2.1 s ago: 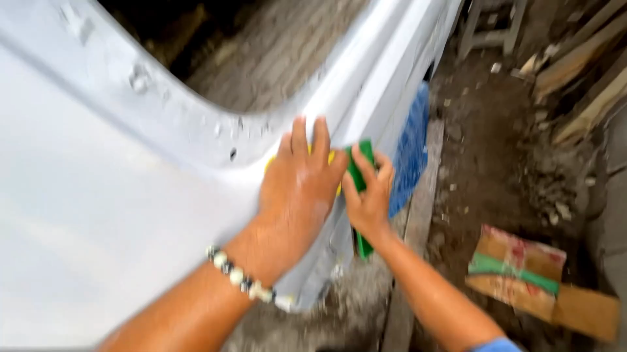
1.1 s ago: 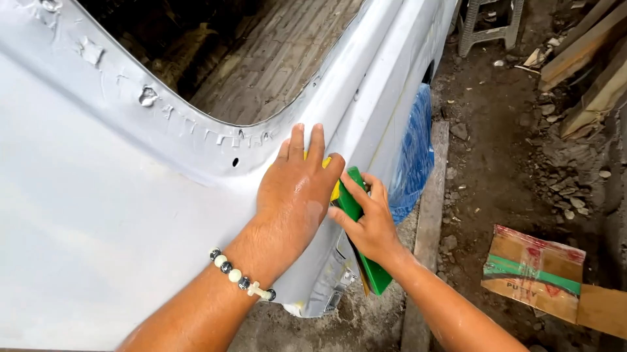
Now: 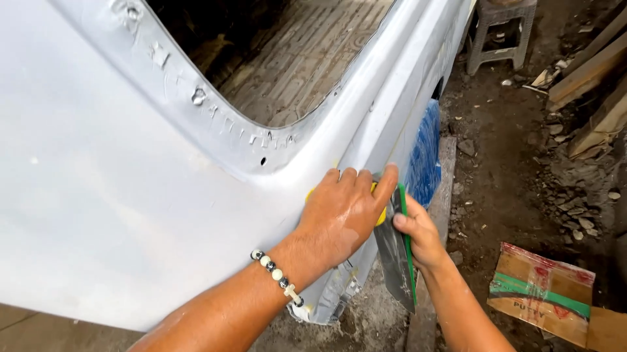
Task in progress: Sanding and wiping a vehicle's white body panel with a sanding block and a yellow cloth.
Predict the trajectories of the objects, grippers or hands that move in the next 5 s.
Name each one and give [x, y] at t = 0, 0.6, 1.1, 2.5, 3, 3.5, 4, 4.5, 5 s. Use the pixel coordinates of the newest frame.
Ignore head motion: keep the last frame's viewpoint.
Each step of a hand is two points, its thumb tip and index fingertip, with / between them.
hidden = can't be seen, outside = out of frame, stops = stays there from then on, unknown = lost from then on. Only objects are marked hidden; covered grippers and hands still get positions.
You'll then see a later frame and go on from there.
green sanding block with sandpaper: [399, 246] [391, 256] [399, 259] [379, 236] [374, 241] [375, 234] [373, 238] [373, 239] [369, 243]
yellow and gray cloth: [353, 202] [352, 195] [344, 190] [310, 178] [309, 184] [309, 184] [309, 183] [307, 181] [305, 178]
left hand: [368, 203]/[380, 176] [373, 210]/[378, 199] [369, 228]/[370, 207] [345, 178]/[341, 167] [350, 175]/[342, 167] [350, 170]/[342, 163] [347, 172]/[341, 165] [343, 174]/[342, 164] [341, 178]/[341, 167]
right hand: [398, 217]/[379, 189] [396, 216]/[370, 206] [389, 214]/[367, 213] [355, 205]/[370, 165] [349, 209]/[363, 168] stops

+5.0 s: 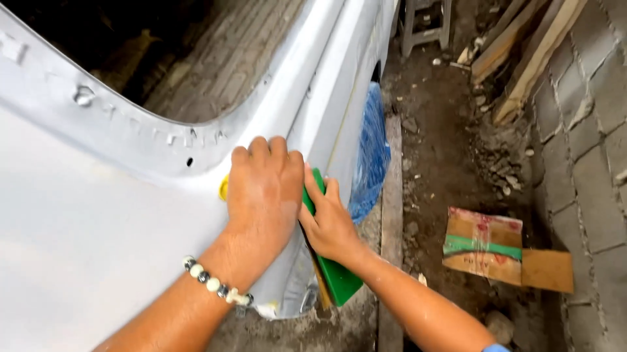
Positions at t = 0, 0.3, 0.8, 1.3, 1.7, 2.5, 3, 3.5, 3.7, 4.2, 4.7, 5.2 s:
green sanding block with sandpaper: [328, 239] [331, 232] [329, 241] [321, 230] [317, 228] [322, 220] [320, 224] [346, 248] [372, 253] [391, 249] [330, 341] outside
yellow and gray cloth: [249, 184] [251, 188] [247, 186] [252, 180] [254, 177] [267, 168] [246, 182] [332, 208] [375, 244] [399, 278] outside outside
left hand: [287, 178]/[286, 166] [288, 173]/[286, 163] [287, 179]/[288, 166] [289, 183]/[289, 167] [288, 179]/[288, 166] [282, 186]/[284, 172] [282, 185]/[280, 171] [340, 229]/[338, 199] [387, 261]/[373, 210] [415, 288]/[395, 246] outside outside
right hand: [300, 206]/[309, 164] [295, 200]/[305, 159] [299, 209]/[307, 165] [302, 192]/[323, 157] [305, 196]/[320, 162] [316, 186]/[339, 160] [315, 189]/[335, 163] [372, 192]/[349, 173] [394, 208]/[371, 188] [393, 221]/[371, 228] [319, 320]/[296, 298] outside

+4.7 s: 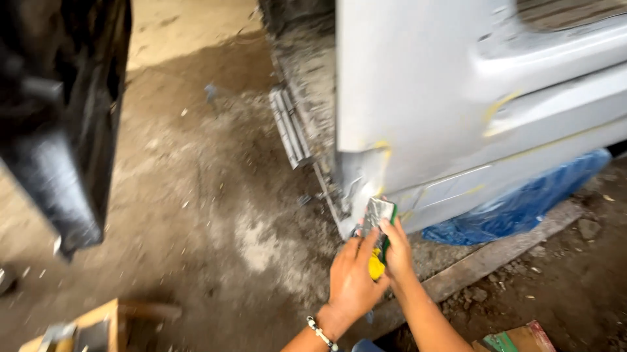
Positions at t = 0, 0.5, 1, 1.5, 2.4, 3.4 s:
green sanding block with sandpaper: [375, 240] [283, 289] [344, 307] [509, 266] outside outside
yellow and gray cloth: [372, 265] [265, 327] [325, 316] [489, 265] outside outside
left hand: [385, 275]/[376, 232] [286, 321]/[266, 297] [341, 313]/[336, 274] [511, 262]/[502, 237] outside outside
right hand: [385, 221]/[381, 199] [295, 256]/[283, 236] [370, 276]/[354, 237] outside outside outside

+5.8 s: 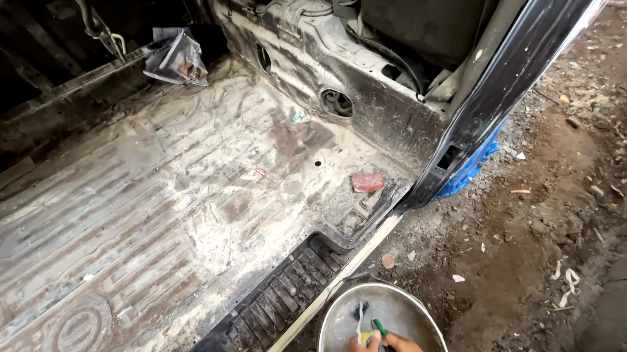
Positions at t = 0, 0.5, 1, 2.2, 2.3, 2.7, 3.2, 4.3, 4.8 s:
green sanding block with sandpaper: [378, 332] [387, 342] outside [428, 258] [415, 277] [414, 284] outside outside outside
yellow and gray cloth: [367, 338] [400, 339] [458, 341] [426, 263] [429, 251] [412, 245] outside outside outside
right hand: [386, 335]/[382, 332] [384, 334]/[390, 335] outside/[388, 347] [455, 231]/[428, 218] [443, 237]/[422, 230] [416, 236]/[401, 237] [273, 323]/[276, 336] outside outside

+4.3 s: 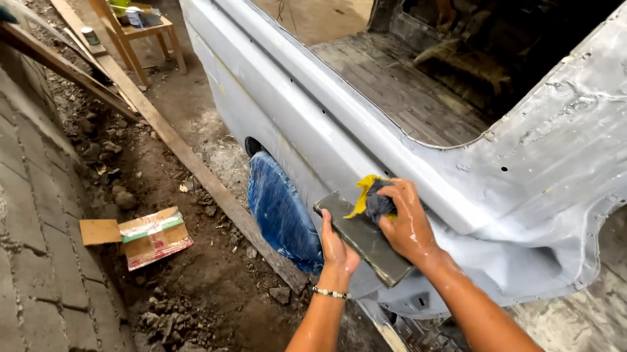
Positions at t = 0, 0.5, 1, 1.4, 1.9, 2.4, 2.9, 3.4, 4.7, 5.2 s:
green sanding block with sandpaper: [362, 240] [341, 211] [312, 155] [280, 121] [239, 78] [198, 40] [177, 15] outside [165, 1] [156, 10]
yellow and gray cloth: [373, 198] [333, 158] [294, 108] [260, 70] [223, 33] [188, 3] outside outside outside outside
left hand: [323, 206]/[349, 194] [313, 183]/[332, 183] [296, 130]/[297, 138] [266, 97]/[268, 108] [228, 56]/[232, 67] [187, 17]/[195, 28] outside/[176, 7] outside outside outside/[165, 1]
right hand: [383, 215]/[381, 190] [328, 183]/[324, 159] [296, 121]/[286, 106] [262, 85]/[252, 71] [223, 47]/[218, 35] [189, 11]/outside outside outside outside outside

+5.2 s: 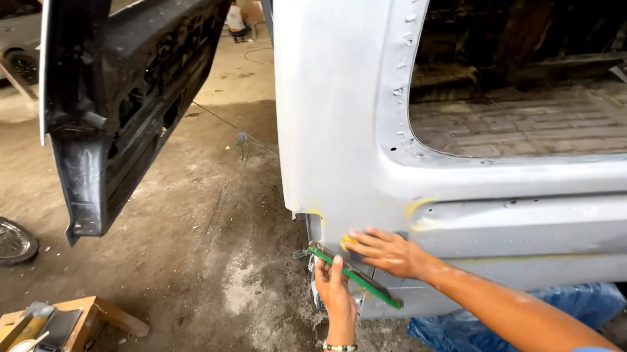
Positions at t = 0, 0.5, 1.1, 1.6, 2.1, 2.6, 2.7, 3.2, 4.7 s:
green sanding block with sandpaper: [356, 277] [395, 322] [408, 308] [366, 319] [367, 308] [386, 323] [389, 330] [353, 300] [326, 223]
yellow and gray cloth: [356, 244] [404, 301] [378, 281] [343, 277] [346, 185] [437, 217] [410, 209] [435, 205] [307, 182]
left hand: [335, 260]/[328, 253] [382, 303]/[385, 275] [415, 291]/[386, 270] [360, 291]/[350, 264] [353, 202]/[371, 183] [426, 223]/[445, 213] [399, 212]/[429, 205] [419, 221]/[437, 213] [297, 199]/[310, 185]
right hand: [370, 256]/[358, 250] [398, 296]/[394, 277] [414, 308]/[429, 279] [370, 297]/[383, 284] [406, 289]/[383, 273] [422, 303]/[400, 285] [425, 310]/[406, 293] [387, 286]/[380, 274] [326, 215]/[349, 220]

